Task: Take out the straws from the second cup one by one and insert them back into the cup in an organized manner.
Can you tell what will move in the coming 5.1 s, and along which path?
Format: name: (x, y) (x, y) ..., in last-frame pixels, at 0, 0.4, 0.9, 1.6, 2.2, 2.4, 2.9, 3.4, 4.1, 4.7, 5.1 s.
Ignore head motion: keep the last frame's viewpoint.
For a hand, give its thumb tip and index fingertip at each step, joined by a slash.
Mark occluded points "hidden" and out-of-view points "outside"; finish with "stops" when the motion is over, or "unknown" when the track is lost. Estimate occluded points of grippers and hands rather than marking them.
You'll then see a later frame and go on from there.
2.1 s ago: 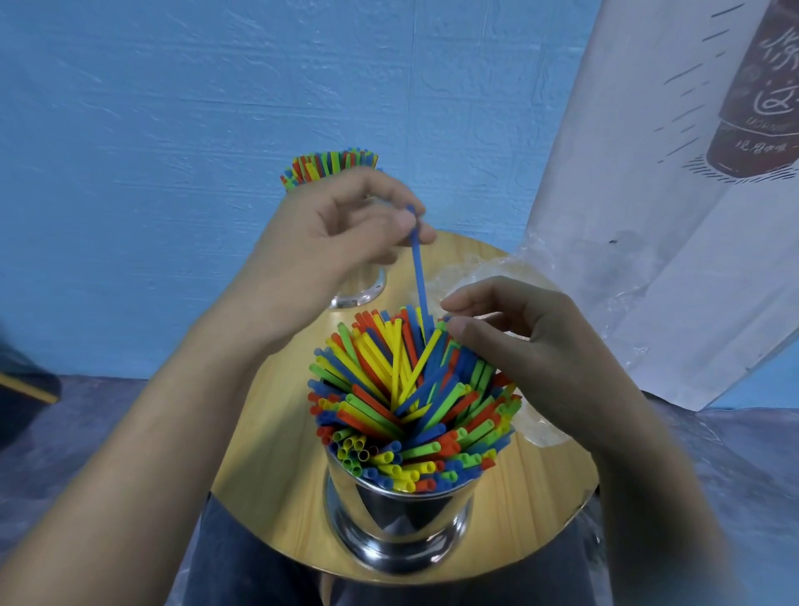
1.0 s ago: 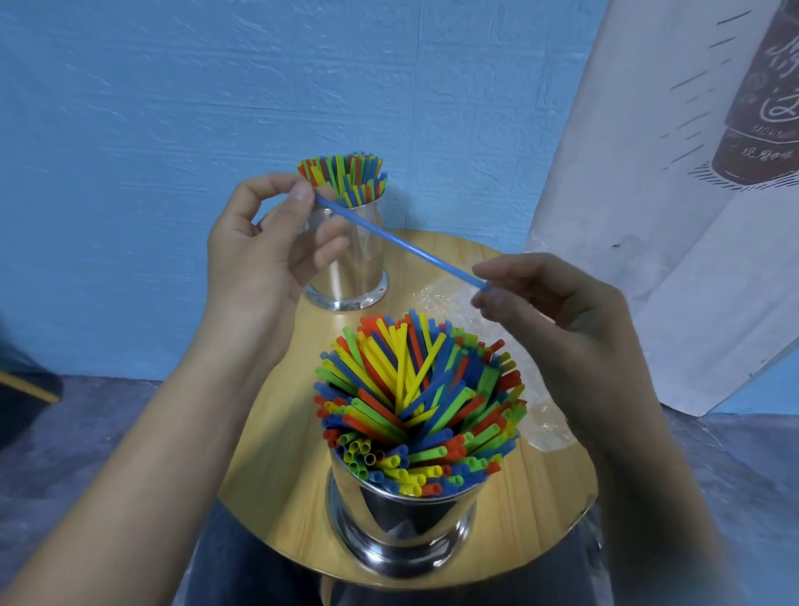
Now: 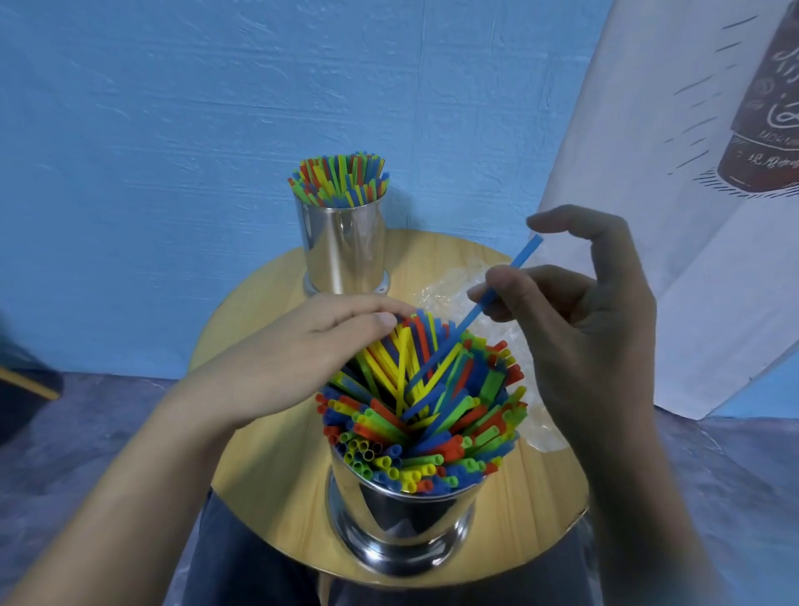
blue straw: (472, 315) (433, 372) hidden hidden hidden hidden hidden hidden hidden hidden hidden
blue straw: hidden hidden hidden (462, 347) (419, 234) (394, 220) (452, 238) (509, 311) (484, 330) (464, 341) (437, 369)
red straw: hidden hidden hidden hidden hidden hidden hidden hidden (428, 347) (435, 336) (440, 315)
left hand: (393, 313)/(432, 318) (446, 341)/(456, 304) (456, 350)/(443, 332) (461, 340)/(460, 324) (406, 199)/(415, 200) (359, 169)/(364, 169) (362, 216)/(362, 207) (413, 344)/(437, 321) (435, 345)/(433, 338) (444, 324)/(437, 325) (444, 305)/(436, 299)
right hand: (496, 267)/(531, 234) (475, 297)/(450, 316) (483, 308)/(447, 339) (476, 308)/(465, 318) (478, 310)/(463, 304) (476, 314)/(459, 310) (542, 268)/(541, 256) (629, 233)/(600, 248) (553, 251)/(526, 255) (507, 276)/(480, 279) (473, 308)/(474, 312)

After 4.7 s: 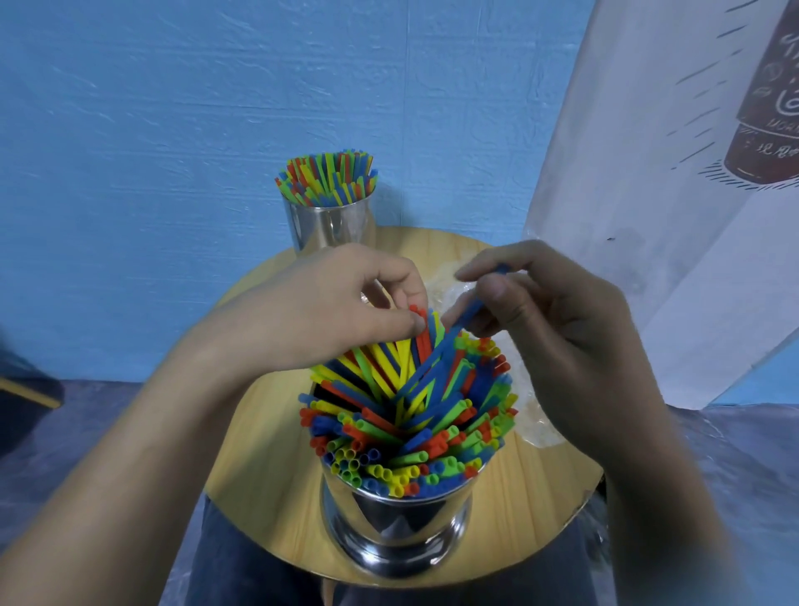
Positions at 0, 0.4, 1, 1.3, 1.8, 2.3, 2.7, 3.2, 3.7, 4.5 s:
blue straw: (447, 340) (422, 368) (422, 368) (422, 368) (422, 368) hidden hidden hidden hidden hidden
red straw: (422, 335) (425, 313) (362, 223) (428, 226) (566, 254) (532, 291) (487, 313) (452, 358) hidden hidden
blue straw: hidden hidden hidden hidden hidden hidden (424, 322) (367, 235) (389, 245) (482, 313)
left hand: (431, 323)/(424, 323) (430, 303)/(421, 297) (302, 150)/(295, 125) (319, 180)/(308, 174) (422, 334)/(430, 302) (421, 323)/(428, 320) (440, 286)/(425, 287) (300, 116)/(291, 112) (281, 191)/(269, 201) (379, 323)/(402, 315)
right hand: (490, 272)/(462, 276) (458, 305)/(458, 309) (450, 315)/(434, 302) (506, 265)/(487, 243) (654, 217)/(615, 234) (558, 246)/(539, 262) (488, 288)/(505, 248) (455, 319)/(446, 329) (498, 290)/(482, 279) (516, 270)/(500, 271)

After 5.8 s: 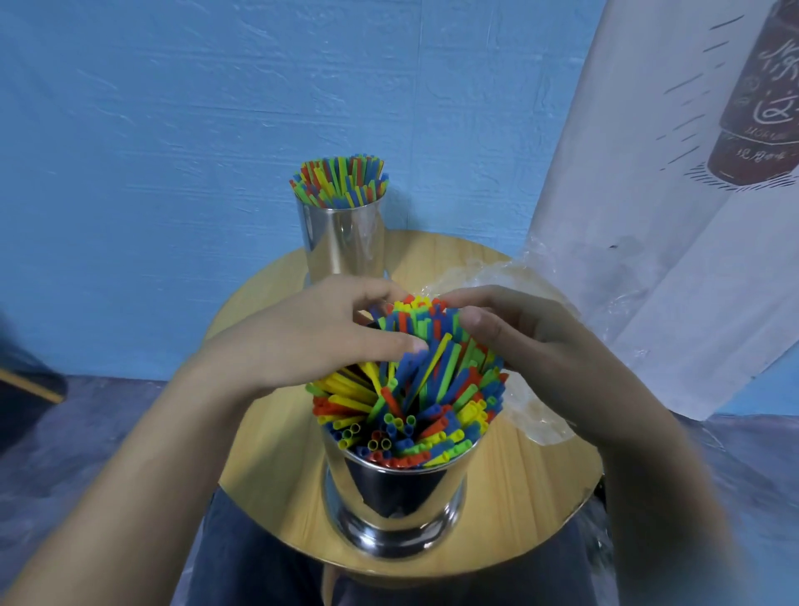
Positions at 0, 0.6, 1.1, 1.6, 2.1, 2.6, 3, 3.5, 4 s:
yellow and green straw pair: hidden hidden hidden hidden hidden (433, 310) (439, 301) (404, 272) (365, 241)
left hand: (431, 340)/(431, 322) (418, 331)/(410, 318) (416, 330)/(411, 328) (422, 320)/(415, 324) (435, 313)/(427, 320) (434, 302)/(429, 306) (436, 278)/(428, 283) (391, 204)/(394, 209) (279, 172)/(290, 184)
right hand: (470, 314)/(436, 316) (456, 309)/(438, 302) (440, 311)/(425, 307) (431, 314)/(433, 308) (440, 311)/(436, 311) (440, 314)/(440, 312) (437, 309)/(427, 316) (439, 314)/(429, 316) (471, 280)/(458, 283)

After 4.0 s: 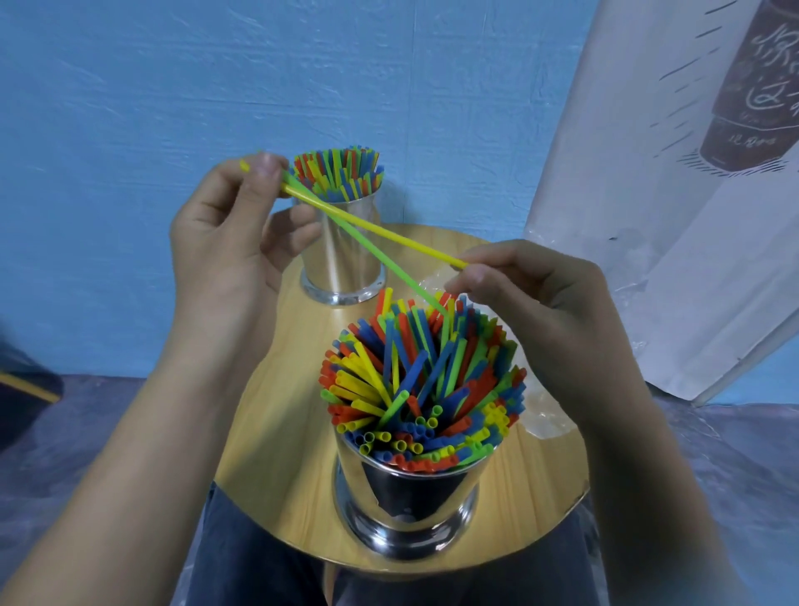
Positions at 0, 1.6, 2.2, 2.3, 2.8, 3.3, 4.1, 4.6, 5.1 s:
yellow and green straw pair: (360, 235) (551, 264) (449, 320) (446, 333) (457, 342) (454, 347) hidden hidden hidden
left hand: (269, 163)/(282, 176) (380, 308)/(398, 322) (391, 326)/(402, 332) (401, 329)/(405, 326) (421, 303)/(421, 305) (397, 319)/(424, 288) (447, 325)/(446, 317) (444, 315)/(422, 318) (444, 315)/(432, 322)
right hand: (469, 273)/(456, 277) (627, 194)/(583, 213) (447, 291)/(448, 265) (461, 275)/(451, 275) (456, 303)/(465, 288) (496, 288)/(468, 284) (481, 303)/(456, 311) (483, 305)/(459, 300) (470, 307)/(457, 322)

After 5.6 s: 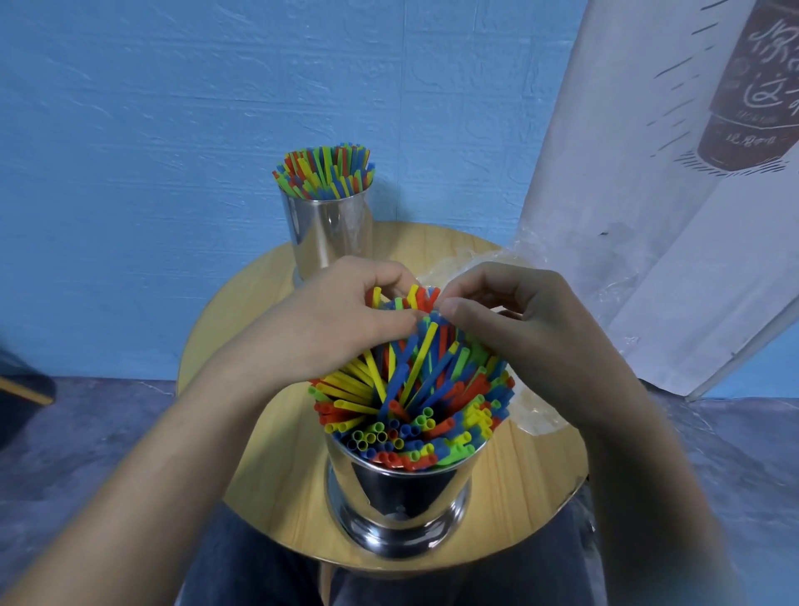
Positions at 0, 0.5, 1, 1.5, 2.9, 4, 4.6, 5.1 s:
blue straw: (442, 331) (460, 304) (373, 194) (549, 250) hidden hidden hidden hidden
green straw: hidden hidden hidden hidden hidden (449, 307) (357, 197) (459, 215)
left hand: (423, 312)/(429, 314) (458, 309)/(460, 304) (323, 167)/(330, 170) (437, 318)/(443, 274) (399, 306)/(396, 295) (440, 290)/(443, 279) (315, 153)/(317, 162) (363, 209)/(372, 221)
right hand: (445, 299)/(441, 317) (466, 259)/(470, 261) (471, 276)/(459, 267) (661, 204)/(631, 216) (483, 284)/(455, 307) (450, 273)/(452, 281) (443, 288)/(434, 293) (548, 227)/(524, 223)

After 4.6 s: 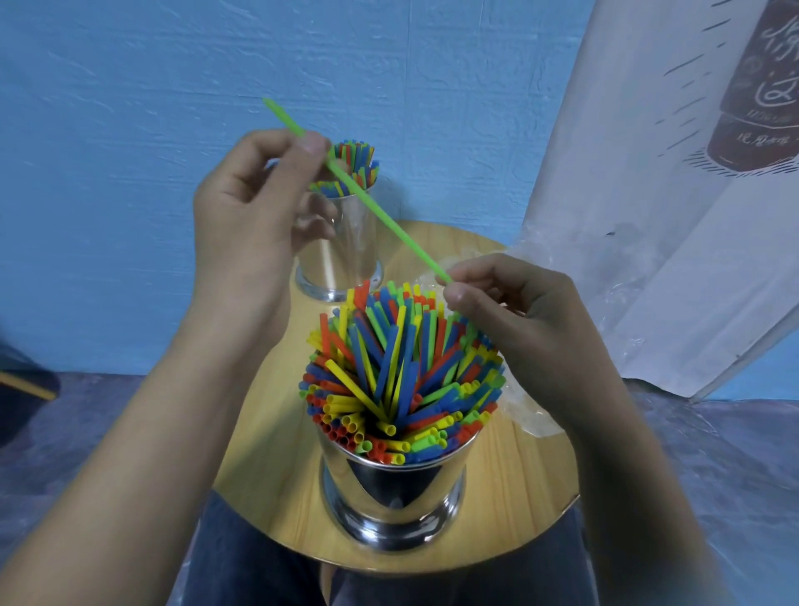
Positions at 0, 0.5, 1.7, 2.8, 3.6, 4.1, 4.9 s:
green straw: (362, 195) (466, 213) (435, 350) (435, 350) hidden hidden hidden
pair of red straws: hidden hidden hidden (433, 305) (386, 181) (413, 210) (514, 276)
left hand: (319, 149)/(321, 159) (368, 207)/(377, 219) (430, 298)/(422, 298) (441, 284)/(436, 284) (329, 64)/(328, 36) (309, 153)/(306, 142) (405, 284)/(418, 289)
right hand: (448, 288)/(439, 293) (557, 226)/(532, 222) (457, 302)/(445, 295) (461, 307)/(439, 324) (428, 270)/(419, 288) (463, 251)/(464, 241) (562, 209)/(543, 240)

